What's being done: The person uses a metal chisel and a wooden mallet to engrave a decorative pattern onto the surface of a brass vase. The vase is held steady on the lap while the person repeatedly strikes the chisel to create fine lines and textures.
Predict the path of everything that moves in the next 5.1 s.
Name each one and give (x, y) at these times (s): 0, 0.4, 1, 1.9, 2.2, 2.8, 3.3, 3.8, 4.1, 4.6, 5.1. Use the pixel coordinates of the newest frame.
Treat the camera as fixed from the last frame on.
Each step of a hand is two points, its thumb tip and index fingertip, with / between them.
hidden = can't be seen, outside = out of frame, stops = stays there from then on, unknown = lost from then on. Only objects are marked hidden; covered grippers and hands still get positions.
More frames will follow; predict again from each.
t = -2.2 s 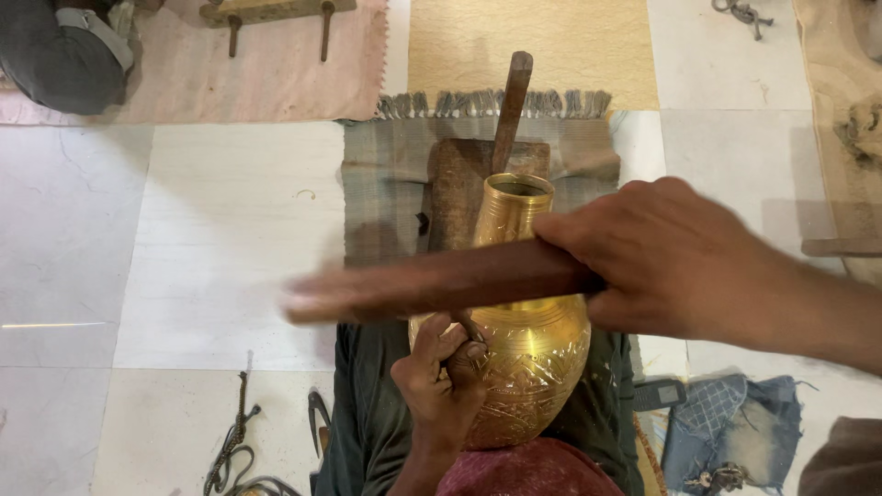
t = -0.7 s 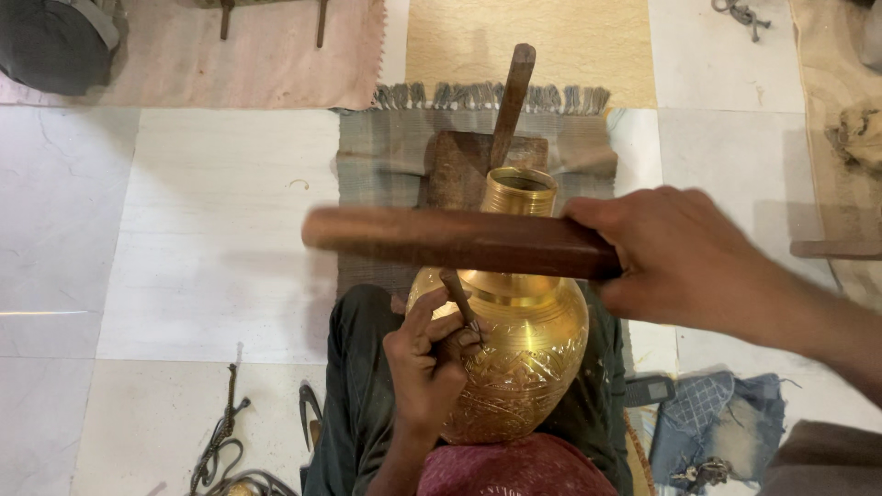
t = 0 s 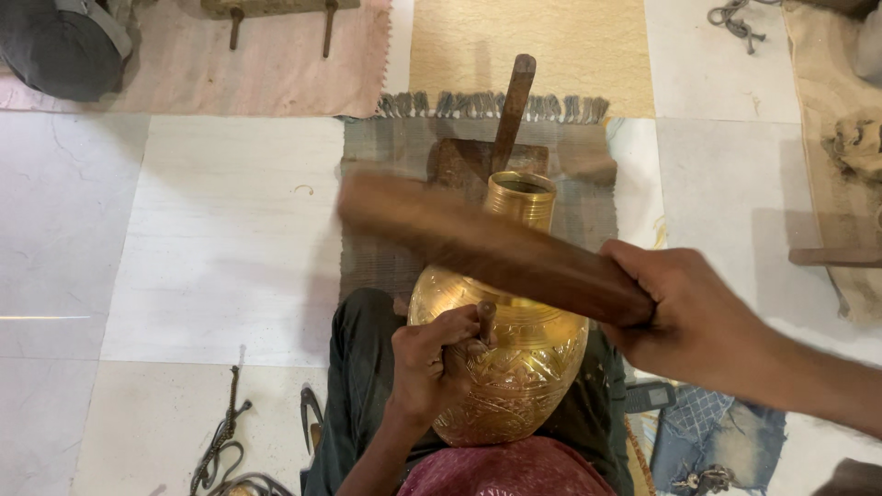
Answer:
long wooden mallet: (496, 252) (496, 287) (523, 285) (537, 310) (568, 212) (529, 251) (558, 306) (617, 300) (587, 312) (637, 344) (710, 315)
small metal chisel: (485, 321) (482, 335) (485, 333) (490, 315) (492, 308) (505, 317) (487, 332) (500, 322) (496, 326) (508, 326) (508, 312)
left hand: (468, 322)/(477, 328) (458, 328)/(475, 322) (457, 335)/(480, 316) (453, 339)/(483, 327) (473, 319)/(484, 303) (465, 317)/(498, 303) (455, 324)/(499, 304) (466, 344)/(497, 304) (458, 324)/(500, 306) (463, 323)/(499, 316) (479, 320)/(505, 306)
right hand: (608, 327)/(600, 305) (623, 353)/(612, 322) (648, 349)/(632, 307) (642, 367)/(625, 329) (637, 321)/(640, 296) (583, 333)/(592, 310) (641, 362)/(642, 338) (637, 371)/(634, 343) (654, 377)/(647, 347) (669, 401)/(668, 364) (679, 382)/(691, 369)

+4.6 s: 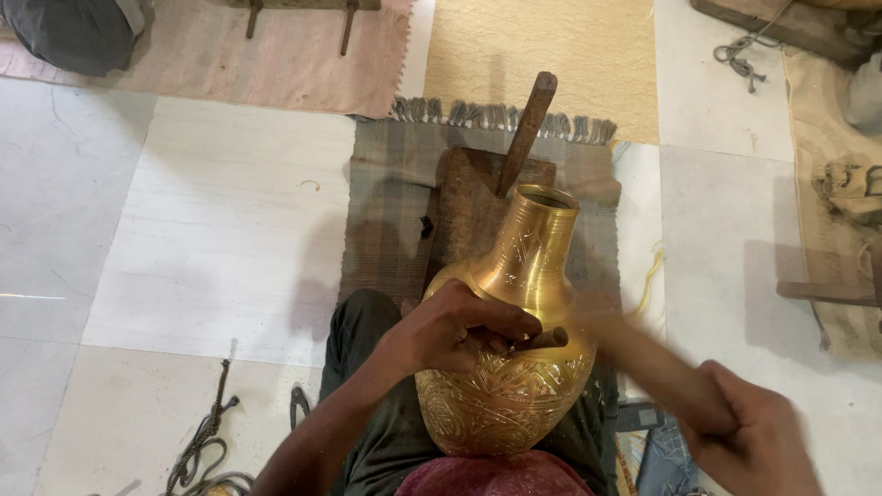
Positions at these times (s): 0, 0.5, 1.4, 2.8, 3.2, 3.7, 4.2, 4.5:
long wooden mallet: (655, 366) (730, 343) (640, 274) (370, 320) (314, 307) (301, 280) (319, 292) (379, 329)
small metal chisel: (539, 340) (542, 327) (401, 339) (412, 354) (398, 346) (408, 348) (406, 345) (424, 356)
left hand: (491, 335)/(531, 331) (509, 333)/(540, 320) (427, 361)/(409, 338) (416, 350)/(414, 340) (415, 353)/(413, 342) (419, 350)/(421, 346) (418, 353)/(425, 344) (423, 351)/(430, 347)
right hand: (685, 425)/(685, 389) (696, 407)/(709, 395) (610, 399)/(616, 371) (467, 295)/(451, 287) (423, 305)/(404, 288) (459, 306)/(441, 289) (445, 300)/(433, 283) (487, 308)/(474, 294)

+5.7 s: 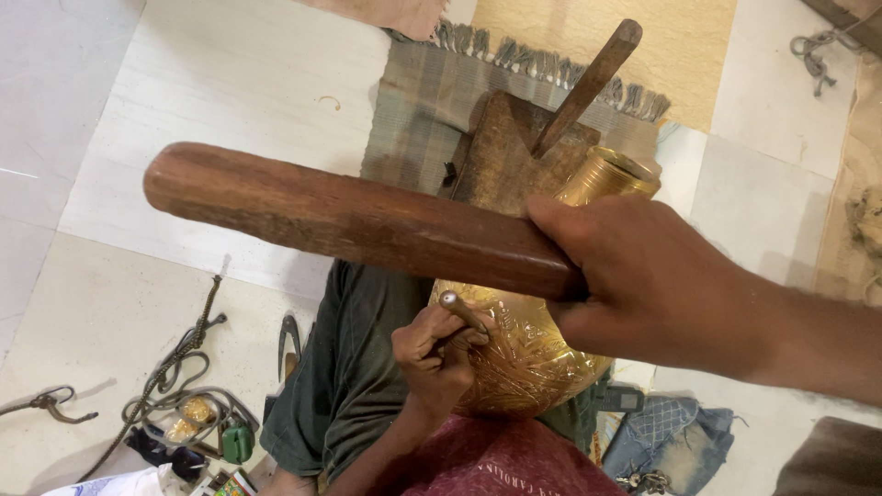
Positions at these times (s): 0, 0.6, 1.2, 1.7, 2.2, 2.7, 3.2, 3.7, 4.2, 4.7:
long wooden mallet: (369, 223) (440, 291) (441, 296) (455, 319) (654, 151) (652, 333) (674, 322) (629, 290) (534, 237) (464, 180)
small metal chisel: (464, 313) (479, 329) (483, 333) (457, 311) (429, 287) (493, 312) (499, 335) (500, 333) (445, 277) (450, 286)
left hand: (469, 318)/(485, 311) (469, 323)/(479, 323) (468, 330)/(489, 326) (467, 334)/(486, 328) (456, 312)/(448, 291) (476, 316)/(507, 299) (471, 334)/(498, 320) (460, 328)/(497, 321) (451, 307)/(449, 273) (451, 296)/(456, 272)
right hand: (561, 297)/(546, 278) (612, 318)/(595, 296) (622, 321)/(604, 294) (612, 328)/(596, 295) (616, 307)/(626, 273) (600, 445)/(618, 405) (639, 428)/(671, 402) (629, 390)/(646, 364) (599, 351)/(614, 314) (589, 279)/(582, 248)

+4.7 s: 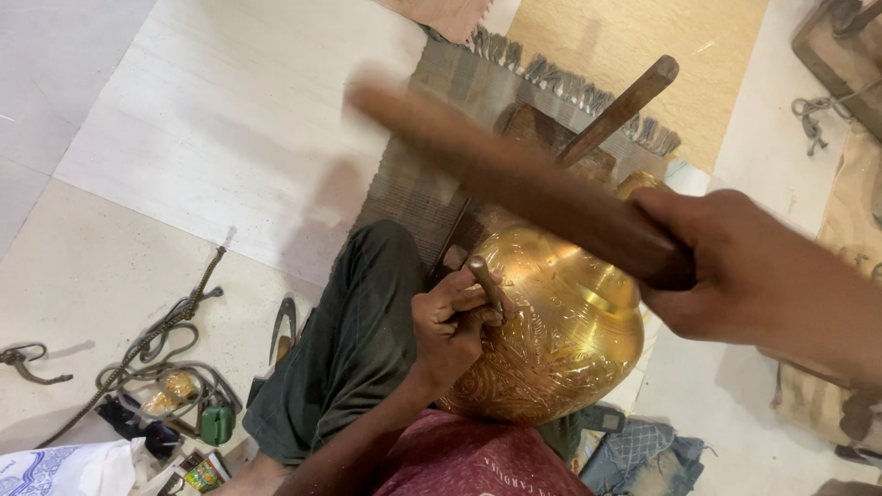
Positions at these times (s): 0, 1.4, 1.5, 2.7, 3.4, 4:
long wooden mallet: (524, 185) (552, 211) (537, 259) (711, 415) outside outside
small metal chisel: (488, 287) (521, 294) (520, 301) (564, 363) (562, 391) (564, 380)
left hand: (486, 297)/(498, 274) (504, 301)/(528, 297) (504, 301)/(528, 292) (514, 348)/(570, 344) (514, 346)/(566, 378) (524, 355)/(570, 368)
right hand: (639, 295)/(635, 265) (666, 322)/(625, 247) (672, 318)/(642, 264) (602, 465)/(621, 460) (642, 476)/(648, 487) (651, 471)/(666, 489)

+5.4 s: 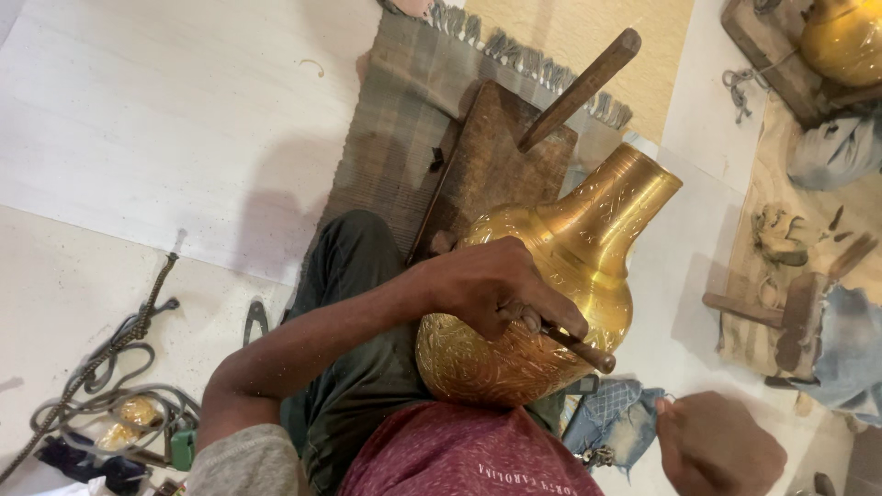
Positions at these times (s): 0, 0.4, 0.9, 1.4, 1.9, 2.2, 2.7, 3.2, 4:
long wooden mallet: (730, 444) (678, 401) (643, 359) (645, 351) (658, 360) (678, 361) (718, 365) (768, 338) (806, 330)
small metal chisel: (577, 346) (580, 346) (549, 322) (547, 321) (558, 319) (576, 327) (579, 324) stops
left hand: (515, 323)/(578, 327) (523, 314)/(584, 329) (514, 322)/(583, 317) (508, 324)/(580, 305) (526, 316)/(570, 320) (512, 328)/(567, 309) (514, 323)/(563, 310) (510, 323)/(572, 299) (512, 323)/(567, 294)
right hand: (678, 425)/(692, 405) (681, 408)/(694, 418) (680, 418)/(694, 393) (692, 406)/(701, 380) (687, 396)/(697, 398) (689, 386)/(701, 368) (701, 383)/(713, 374) (687, 382)/(701, 361) (684, 374)/(698, 356)

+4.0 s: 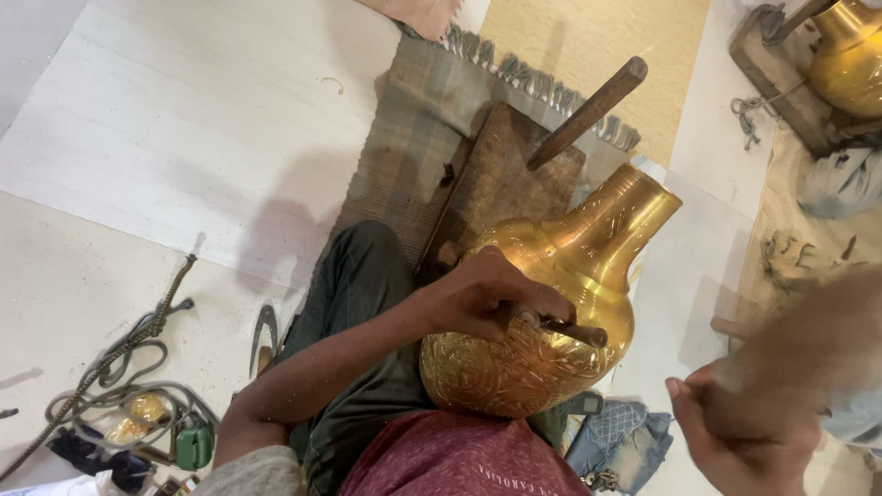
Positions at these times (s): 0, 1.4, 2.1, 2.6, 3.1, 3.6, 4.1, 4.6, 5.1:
long wooden mallet: (799, 351) (666, 423) (660, 430) (663, 407) (637, 414) (633, 426) (637, 462) outside (728, 471)
small metal chisel: (573, 331) (521, 190) (634, 225) (597, 234) (655, 396) (665, 431) (653, 452) (657, 443) (648, 440)
engraved brass vase: (536, 303) (579, 335) (599, 376) (602, 371) (603, 351) stops
left hand: (511, 334)/(564, 307) (560, 182)/(547, 137) (651, 249)/(656, 197) (615, 261)/(609, 208) (651, 410)/(684, 408) (611, 419)/(681, 423) (593, 409)/(664, 437) (594, 418)/(666, 432) (596, 405)/(656, 427)
right hand: (681, 391)/(694, 374) (596, 434)/(601, 420) (599, 461)/(602, 442) (623, 422)/(617, 404) (597, 459)/(606, 447) (591, 472)/(599, 466) outside outside outside

